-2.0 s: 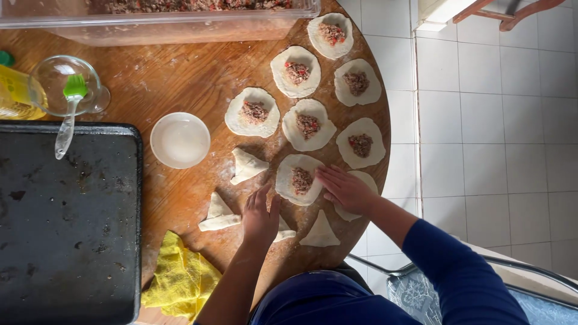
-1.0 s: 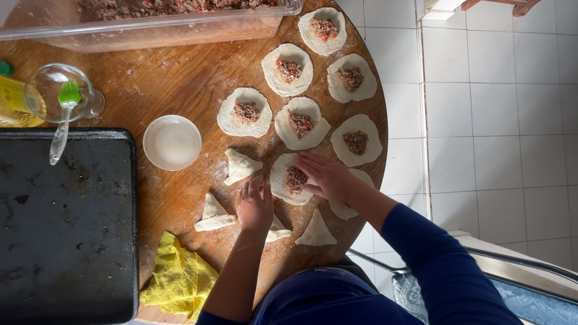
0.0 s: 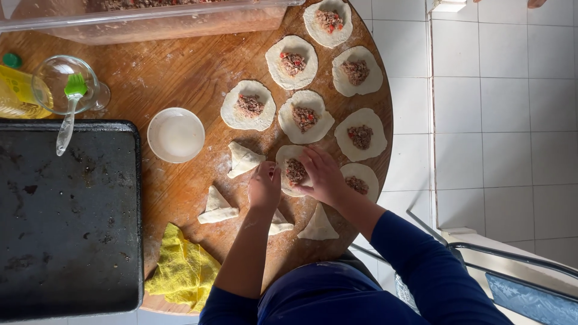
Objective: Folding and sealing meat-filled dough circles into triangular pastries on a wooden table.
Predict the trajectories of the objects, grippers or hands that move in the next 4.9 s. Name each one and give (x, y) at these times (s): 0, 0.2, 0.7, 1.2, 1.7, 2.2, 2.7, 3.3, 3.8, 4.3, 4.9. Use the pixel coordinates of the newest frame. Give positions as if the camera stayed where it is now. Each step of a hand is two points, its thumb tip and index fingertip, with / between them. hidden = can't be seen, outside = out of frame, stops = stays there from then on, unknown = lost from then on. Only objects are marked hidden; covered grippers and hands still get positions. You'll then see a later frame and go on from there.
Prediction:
meat-filled dough pastry: (294, 171) (294, 169) (302, 172) (306, 171) (302, 176) (306, 177) (292, 170) stops
left hand: (278, 169)/(273, 167) (279, 173)/(276, 171) (291, 181)/(288, 180) (296, 178)/(300, 167) (299, 177)/(293, 150) (313, 175)/(305, 150) (301, 192)/(284, 170) (222, 223)/(208, 213) (213, 227)/(182, 220) (273, 216)/(265, 202) (284, 213)/(276, 197)
right hand: (294, 192)/(299, 156) (292, 183)/(296, 160) (299, 182)/(305, 158) (312, 157)/(318, 153) (302, 178)/(300, 174) (312, 195)/(312, 176) (314, 197)/(314, 178) (194, 172)/(185, 141) (212, 174)/(189, 158) (288, 231)/(286, 195) (293, 234)/(293, 196)

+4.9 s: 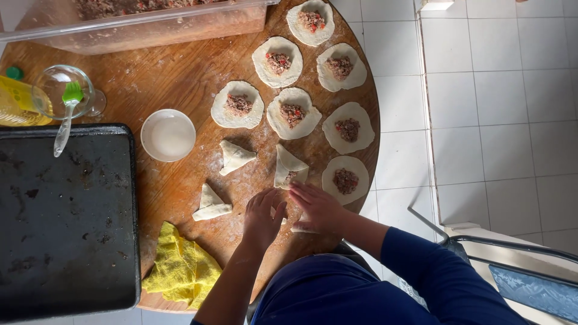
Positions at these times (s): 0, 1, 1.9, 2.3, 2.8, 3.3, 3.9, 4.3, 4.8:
meat-filled dough pastry: (289, 169) (293, 166) (300, 163) (301, 162) (281, 161) stops
left hand: (284, 205)/(275, 190) (291, 184)/(287, 181) (302, 164)/(291, 144) (298, 157)/(288, 139) (199, 218)/(212, 193) (151, 239)/(162, 211) (277, 202)/(277, 180) (335, 200)/(314, 175) (346, 196)/(320, 172)
right hand: (293, 226)/(292, 189) (302, 181)/(297, 174) (309, 165)/(312, 159) (315, 177)/(306, 164) (226, 169)/(216, 141) (173, 159)/(181, 129) (326, 200)/(329, 165) (345, 205)/(349, 168) (346, 219)/(350, 180)

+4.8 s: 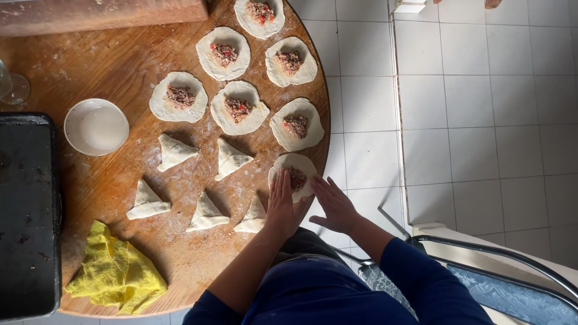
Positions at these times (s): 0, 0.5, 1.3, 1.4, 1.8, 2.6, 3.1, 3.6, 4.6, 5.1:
meat-filled dough pastry: (294, 178) (294, 178) (299, 184) (298, 183) (294, 178) (297, 183) (296, 188) (302, 191) (291, 183) (291, 183)
left hand: (307, 198)/(283, 173) (310, 198)/(296, 170) (283, 178)/(270, 169) (284, 178)/(274, 179) (282, 177)/(276, 177) (295, 181)/(302, 163) (297, 186)/(296, 161) (309, 198)/(309, 169) (181, 231)/(168, 219) (96, 243)/(92, 234)
right hand: (308, 222)/(312, 183) (298, 213)/(304, 176) (310, 170)/(317, 164) (308, 174)/(315, 168) (301, 169)/(308, 161) (300, 170)/(301, 165) (305, 208)/(307, 185) (304, 213)/(308, 188) (218, 181)/(210, 156) (135, 157)/(141, 131)

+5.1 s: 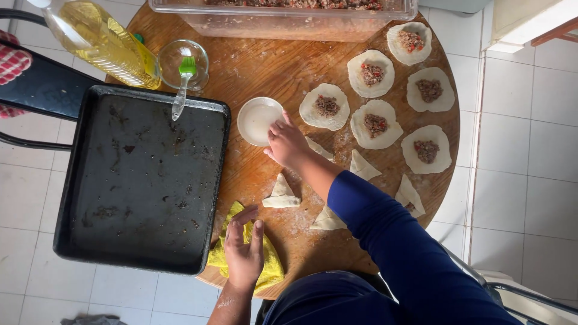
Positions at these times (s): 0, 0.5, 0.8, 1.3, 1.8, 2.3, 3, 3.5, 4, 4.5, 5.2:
meat-filled dough pastry: (408, 198) (408, 198) (408, 198) (408, 198) (410, 201) (416, 202) (410, 200) (421, 202) (416, 207) (415, 198) (415, 198)
left hand: (259, 221)/(254, 213) (310, 220)/(306, 213) (364, 227)/(364, 215) (397, 230)/(394, 216) (393, 231)/(399, 223) (400, 221)/(403, 215) (390, 202)/(381, 202) (410, 203)/(408, 185) (409, 200)/(404, 181) (337, 205)/(346, 189) (282, 186)/(283, 170)
right hand: (265, 151)/(272, 129) (346, 227)/(353, 198) (379, 252)/(387, 219) (394, 253)/(403, 224) (408, 227)/(410, 224) (409, 224)/(415, 215) (404, 203)/(417, 206) (422, 204)/(425, 203) (413, 228)/(419, 208) (370, 190)/(372, 165) (270, 157)/(260, 134)

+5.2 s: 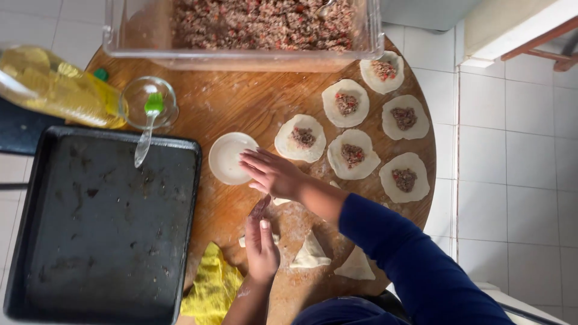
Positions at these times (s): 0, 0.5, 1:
left hand: (263, 222)/(264, 203) (322, 164)/(303, 138) (316, 159)/(309, 132)
right hand: (250, 187)/(240, 163) (328, 173)/(332, 143) (327, 176)/(328, 146)

